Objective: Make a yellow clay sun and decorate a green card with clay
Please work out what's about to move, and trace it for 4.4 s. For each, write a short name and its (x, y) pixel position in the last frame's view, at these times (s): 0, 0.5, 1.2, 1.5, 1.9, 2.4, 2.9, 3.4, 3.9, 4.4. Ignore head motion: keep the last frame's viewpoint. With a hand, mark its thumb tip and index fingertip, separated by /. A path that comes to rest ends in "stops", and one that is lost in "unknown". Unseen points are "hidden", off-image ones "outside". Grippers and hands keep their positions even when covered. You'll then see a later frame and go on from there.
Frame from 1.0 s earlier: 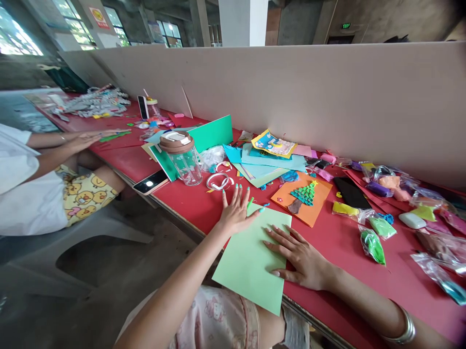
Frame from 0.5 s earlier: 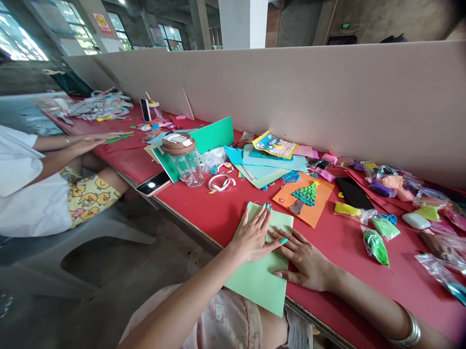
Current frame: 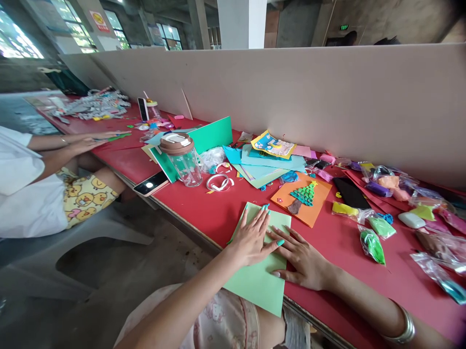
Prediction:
rolled green clay strip: (254, 206) (256, 207) hidden hidden hidden hidden (251, 200) (255, 215) (259, 233) (263, 234)
left hand: (280, 243)/(272, 213) (266, 212)/(251, 194) (274, 234)/(268, 211) (266, 220)/(253, 197) (276, 236)/(269, 209) (273, 224)/(263, 202) (263, 216)/(249, 196) (266, 226)/(263, 207) (264, 227)/(264, 208) (265, 244)/(267, 214)

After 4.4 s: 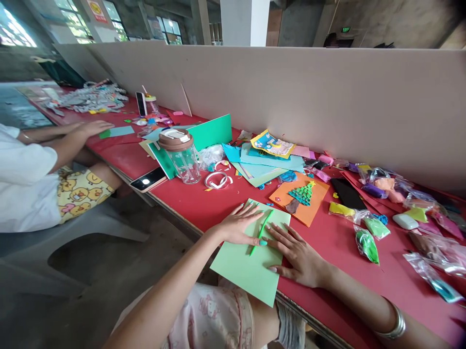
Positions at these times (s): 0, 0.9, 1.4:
rolled green clay strip: (261, 232) (258, 221) (267, 229)
left hand: (262, 242)/(265, 212) (250, 230)/(252, 231) (260, 234)/(262, 226)

